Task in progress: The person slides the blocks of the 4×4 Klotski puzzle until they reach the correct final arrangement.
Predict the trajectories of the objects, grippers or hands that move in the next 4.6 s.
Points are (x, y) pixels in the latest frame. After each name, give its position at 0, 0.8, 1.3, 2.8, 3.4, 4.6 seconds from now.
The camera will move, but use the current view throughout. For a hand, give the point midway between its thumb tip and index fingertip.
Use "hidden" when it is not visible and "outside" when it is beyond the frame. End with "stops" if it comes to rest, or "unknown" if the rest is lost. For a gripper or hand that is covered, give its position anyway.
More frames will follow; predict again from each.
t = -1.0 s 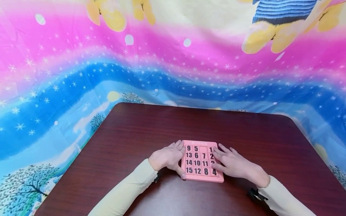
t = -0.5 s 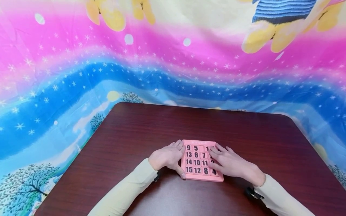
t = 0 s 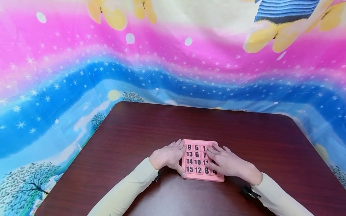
pink number 3 tile: (213, 163) (213, 163) (213, 163) (213, 162) (212, 155) (212, 156)
right hand: (207, 159) (213, 164) (212, 158) (215, 172) (215, 166) (218, 183)

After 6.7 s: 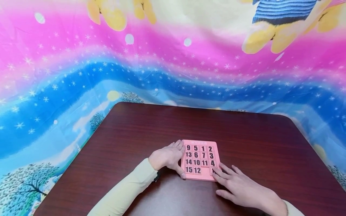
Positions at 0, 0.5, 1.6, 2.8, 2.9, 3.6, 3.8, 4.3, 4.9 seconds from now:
pink number 12 tile: (197, 170) (197, 171) (205, 170) hidden hidden hidden hidden hidden hidden
pink number 15 tile: (189, 170) (189, 170) (189, 170) (197, 170) stops
pink number 14 tile: (189, 162) (189, 162) (189, 162) (189, 162) (189, 162) (188, 162) (188, 162) (188, 167) (188, 170)
right hand: (215, 183) (200, 184) (207, 183) (201, 184) (202, 183) (195, 172) (193, 171) (193, 177) (193, 179)

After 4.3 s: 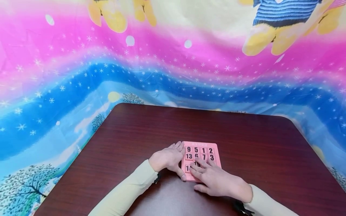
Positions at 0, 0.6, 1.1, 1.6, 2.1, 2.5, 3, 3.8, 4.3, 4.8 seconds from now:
pink number 13 tile: (189, 157) (189, 157) (189, 156) (189, 159) (189, 164) stops
pink number 9 tile: (189, 149) (189, 149) (189, 149) (189, 149) (189, 149) (189, 149) (188, 149) (189, 156) stops
right hand: (193, 179) (193, 181) (193, 166) (193, 168) (193, 174) (193, 162) (192, 158) (192, 167) (198, 159) (197, 159)

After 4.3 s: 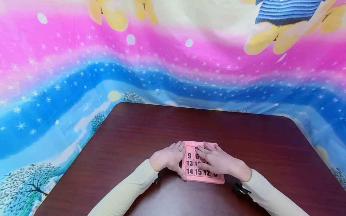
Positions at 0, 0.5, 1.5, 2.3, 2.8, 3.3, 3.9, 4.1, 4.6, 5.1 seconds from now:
pink number 1 tile: hidden hidden (204, 149) (201, 150) (197, 150) stops
pink number 2 tile: hidden hidden hidden hidden hidden (212, 150) (207, 150) stops
pink number 5 tile: (197, 149) (195, 149) (190, 149) stops
right hand: (198, 159) (198, 159) (205, 158) (203, 159) (201, 158) (214, 159) (210, 160) (207, 159) (213, 164) (215, 165)

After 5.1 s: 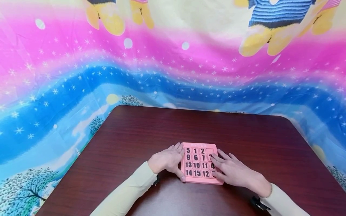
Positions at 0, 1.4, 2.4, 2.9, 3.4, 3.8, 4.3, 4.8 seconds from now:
pink number 4 tile: (212, 166) (212, 165) (211, 160) stops
pink number 8 tile: (214, 174) (214, 174) (214, 174) (214, 174) (214, 174) (214, 174) (213, 168) (212, 165)
right hand: (213, 166) (216, 174) (214, 170) (214, 170) (217, 187) (217, 189) (216, 182) (213, 182)

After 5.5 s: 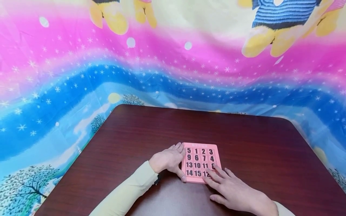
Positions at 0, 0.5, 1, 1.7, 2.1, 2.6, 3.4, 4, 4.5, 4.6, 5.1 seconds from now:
pink number 12 tile: (207, 174) (214, 175) hidden hidden hidden hidden hidden hidden hidden hidden hidden
pink number 15 tile: (198, 173) (198, 173) (198, 173) (198, 173) (202, 173) (206, 173) hidden hidden hidden hidden hidden
pink number 14 tile: (189, 173) (189, 173) (189, 173) (189, 173) (189, 173) (189, 173) (190, 172) (198, 173) stops
right hand: (208, 189) (216, 188) (212, 188) (200, 186) (203, 186) (209, 186) (194, 186) (201, 186) (199, 178) (197, 177) (194, 175)

